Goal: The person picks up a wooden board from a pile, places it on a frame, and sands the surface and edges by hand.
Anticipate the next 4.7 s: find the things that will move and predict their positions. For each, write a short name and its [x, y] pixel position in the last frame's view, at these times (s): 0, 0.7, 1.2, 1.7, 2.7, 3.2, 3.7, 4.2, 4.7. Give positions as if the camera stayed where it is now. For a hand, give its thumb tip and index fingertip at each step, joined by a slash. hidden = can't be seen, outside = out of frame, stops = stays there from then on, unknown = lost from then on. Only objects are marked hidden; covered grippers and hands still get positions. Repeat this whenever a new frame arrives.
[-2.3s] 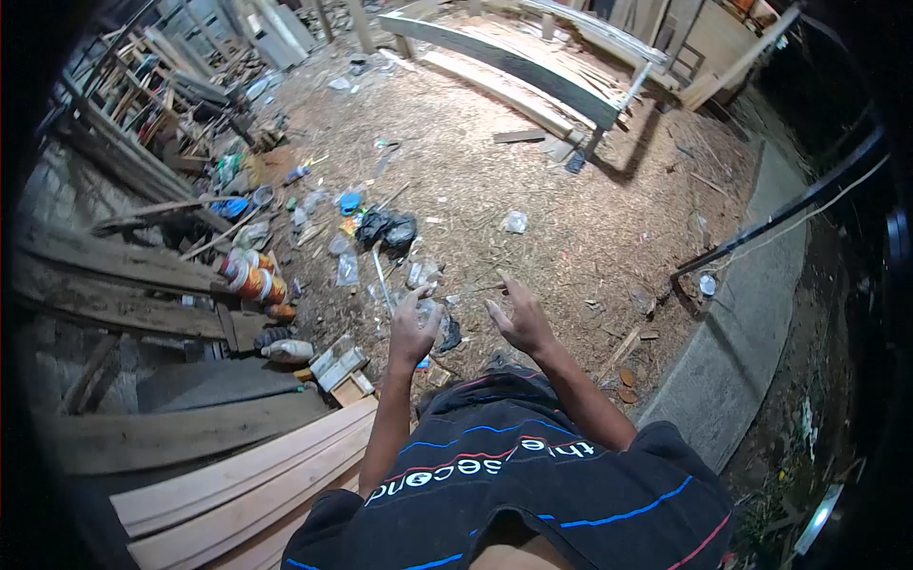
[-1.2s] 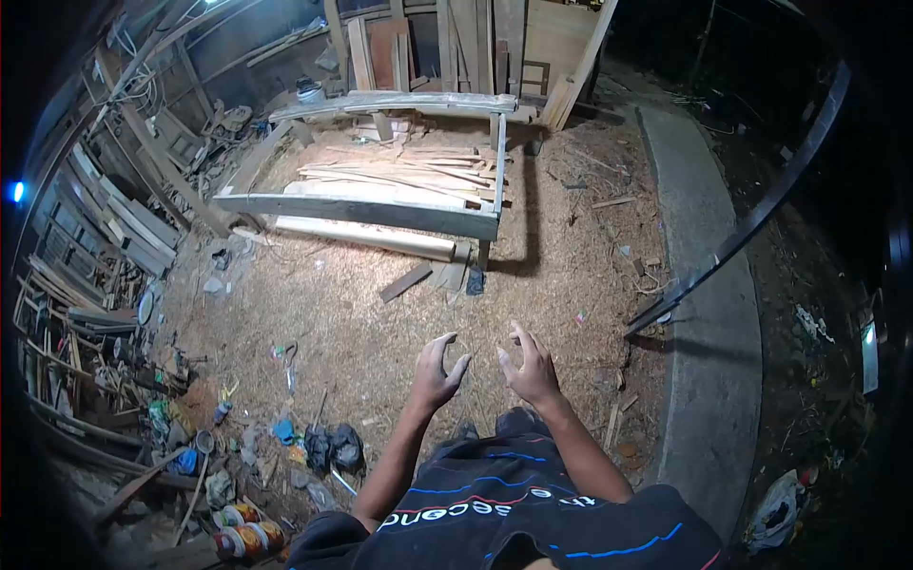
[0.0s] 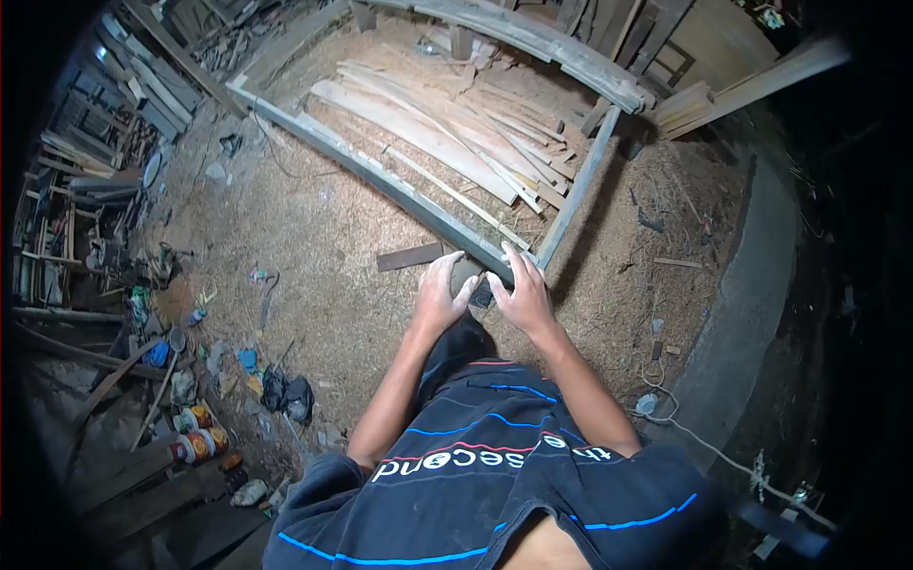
long pale wooden board: [385, 186] [385, 186] [385, 186] [402, 200] [401, 161] [429, 148] [475, 175] [506, 209] [504, 212]
left hand: [472, 280]/[458, 252] [493, 192]/[472, 178] [495, 187]/[477, 185] [456, 227]/[445, 234] [467, 174]/[472, 202] [515, 158]/[515, 190] [574, 196]/[574, 222] [610, 241]/[612, 249] [602, 238]/[608, 263]
right hand: [491, 277]/[505, 242] [511, 182]/[510, 158] [494, 176]/[485, 161] [459, 217]/[456, 205] [470, 167]/[478, 178] [513, 142]/[523, 159] [578, 172]/[586, 186] [613, 219]/[616, 225] [560, 210]/[569, 220]

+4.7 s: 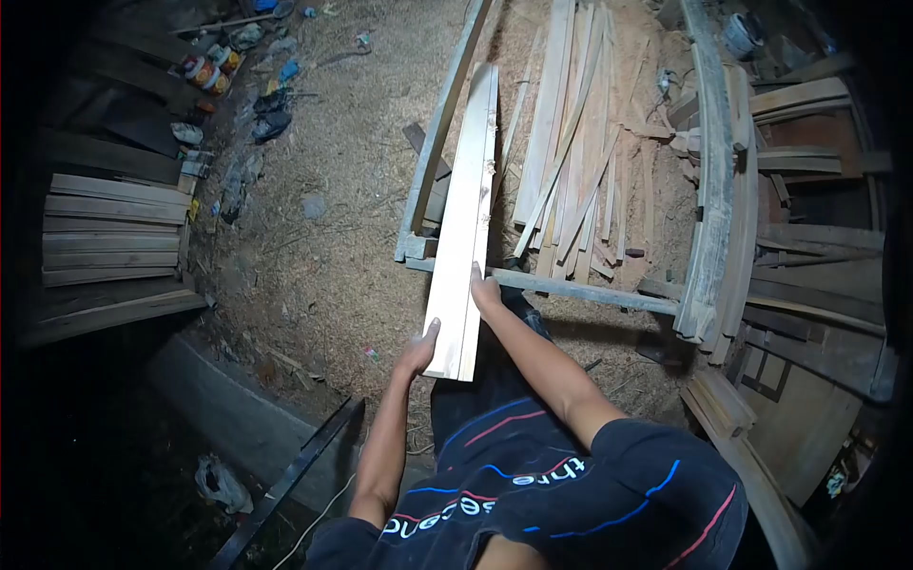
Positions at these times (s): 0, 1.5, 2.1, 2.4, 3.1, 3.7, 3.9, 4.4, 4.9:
long pale wooden board: [468, 207] [465, 194] [469, 190] [473, 188] [489, 189] [543, 184] [566, 194] [590, 220] [571, 218]
left hand: [437, 316]/[429, 338] [452, 247]/[433, 271] [457, 201]/[448, 212] [461, 178]/[445, 206] [474, 195]/[456, 221] [508, 195]/[481, 207] [538, 197]/[507, 201] [576, 205]/[544, 201] [563, 203]/[541, 199]
right hand: [472, 259]/[477, 279] [479, 208]/[483, 232] [479, 190]/[484, 201] [486, 171]/[479, 193] [507, 182]/[496, 204] [551, 201]/[532, 205] [578, 211]/[558, 217] [597, 237]/[577, 243] [587, 230]/[569, 235]

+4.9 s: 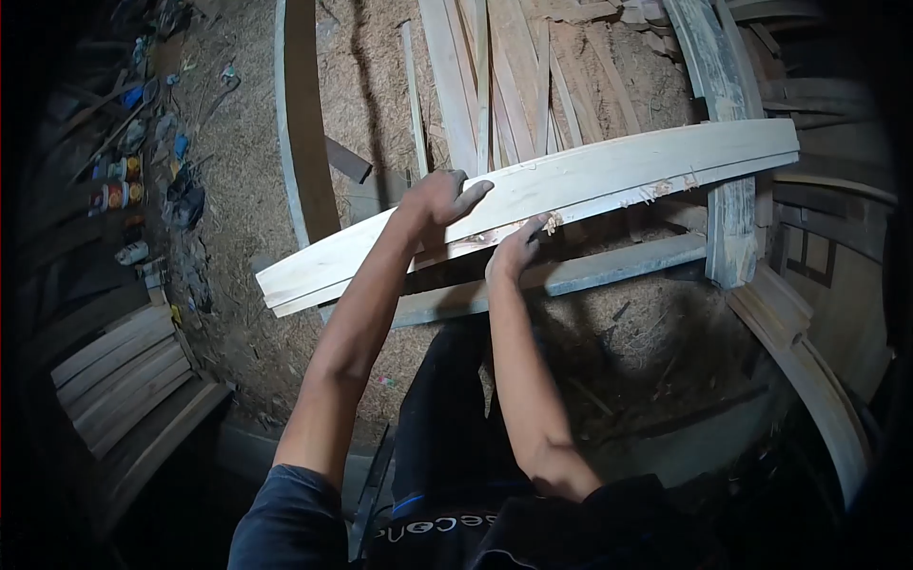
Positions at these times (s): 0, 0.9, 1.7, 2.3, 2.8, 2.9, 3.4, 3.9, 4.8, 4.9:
long pale wooden board: [511, 202] [566, 188] [583, 166] [587, 132] [569, 121] [566, 121] [561, 121] [564, 130] [555, 150] [553, 150]
left hand: [488, 187]/[459, 188] [514, 212]/[514, 173] [512, 201]/[508, 141] [546, 128]/[501, 116] [544, 98]/[502, 108] [542, 99]/[502, 112] [538, 91]/[502, 109] [544, 97]/[504, 115] [528, 152]/[476, 125] [527, 161]/[476, 129]
right hand: [542, 211]/[522, 217] [627, 208]/[626, 163] [649, 186]/[624, 149] [610, 124]/[619, 91] [588, 89]/[607, 79] [590, 89]/[610, 85] [592, 82]/[609, 84] [595, 89]/[614, 88] [601, 143]/[614, 99] [604, 152]/[615, 107]

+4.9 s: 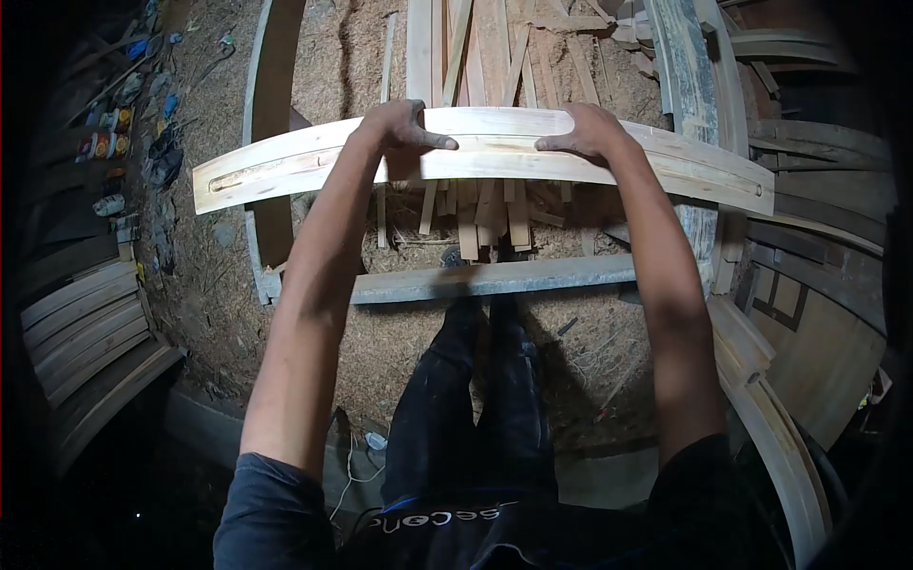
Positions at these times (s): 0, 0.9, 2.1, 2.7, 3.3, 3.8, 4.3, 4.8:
long pale wooden board: [485, 144] [493, 198] [488, 201] [483, 179] [497, 221] [494, 234] [503, 234] [569, 232]
left hand: [452, 152]/[415, 119] [418, 217]/[432, 170] [425, 219]/[439, 159] [422, 217]/[434, 142] [422, 238]/[437, 179] [429, 260]/[436, 196] [467, 265]/[439, 200] [561, 176]/[539, 137]
right hand: [537, 150]/[562, 109] [567, 223]/[580, 185] [552, 243]/[557, 168] [553, 214]/[553, 142] [556, 246]/[553, 176] [552, 261]/[552, 195] [539, 262]/[562, 191] [605, 189]/[638, 147]

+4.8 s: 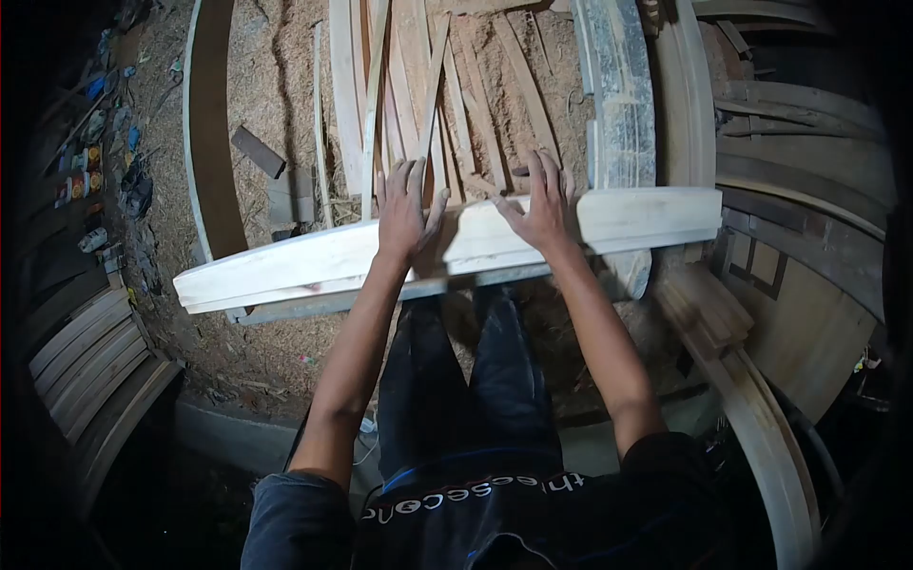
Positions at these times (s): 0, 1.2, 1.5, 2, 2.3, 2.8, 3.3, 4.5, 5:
small dark sanding block: [521, 171] [521, 171] [520, 167] [518, 160] [515, 162] [487, 135] [485, 132] [505, 216] [599, 222]
left hand: [444, 195]/[418, 159] [490, 150]/[476, 127] [495, 159]/[485, 137] [489, 163]/[485, 139] [479, 157]/[476, 131] [460, 137]/[448, 114] [445, 141]/[424, 119] [464, 224]/[448, 200] [556, 225]/[541, 194]
right hand: [492, 200]/[528, 150] [511, 164]/[511, 128] [518, 173]/[513, 152] [513, 168]/[514, 165] [514, 170]/[514, 163] [484, 143]/[487, 122] [460, 145]/[488, 120] [499, 225]/[510, 203] [586, 231]/[608, 210]

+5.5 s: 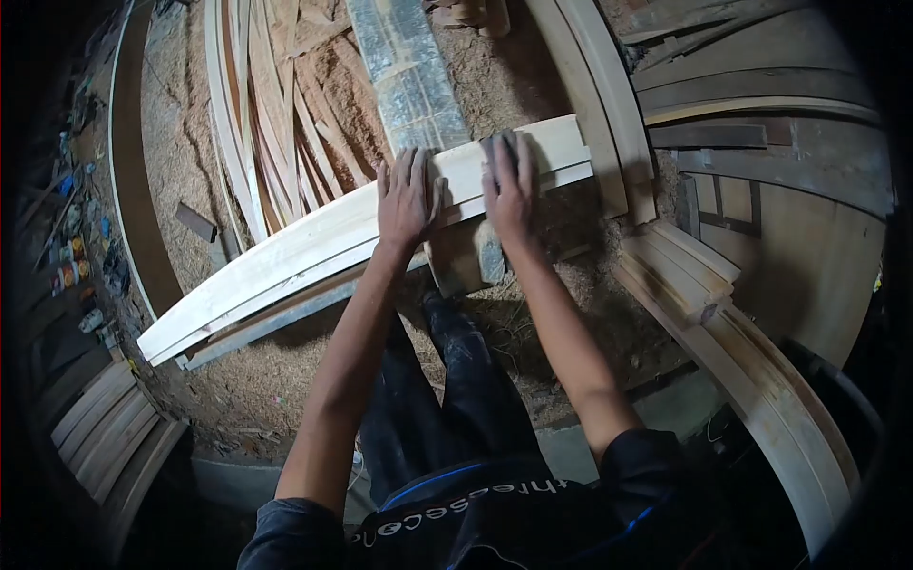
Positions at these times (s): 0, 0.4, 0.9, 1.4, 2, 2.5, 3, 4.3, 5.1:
small dark sanding block: [501, 150] [553, 133] [571, 132] [570, 134] [529, 141] [481, 149] [501, 168] [553, 135] [503, 149]
left hand: [436, 185]/[420, 150] [439, 179]/[422, 151] [437, 180]/[422, 152] [430, 188]/[424, 151] [433, 187]/[422, 152] [432, 185]/[423, 152] [432, 186]/[422, 152] [435, 192]/[443, 145] [424, 185]/[420, 151]
right hand: [486, 167]/[499, 137] [536, 148]/[549, 119] [554, 148]/[570, 118] [554, 149]/[573, 120] [508, 155]/[524, 122] [467, 169]/[470, 136] [482, 188]/[494, 155] [531, 144]/[555, 121] [491, 169]/[491, 136]

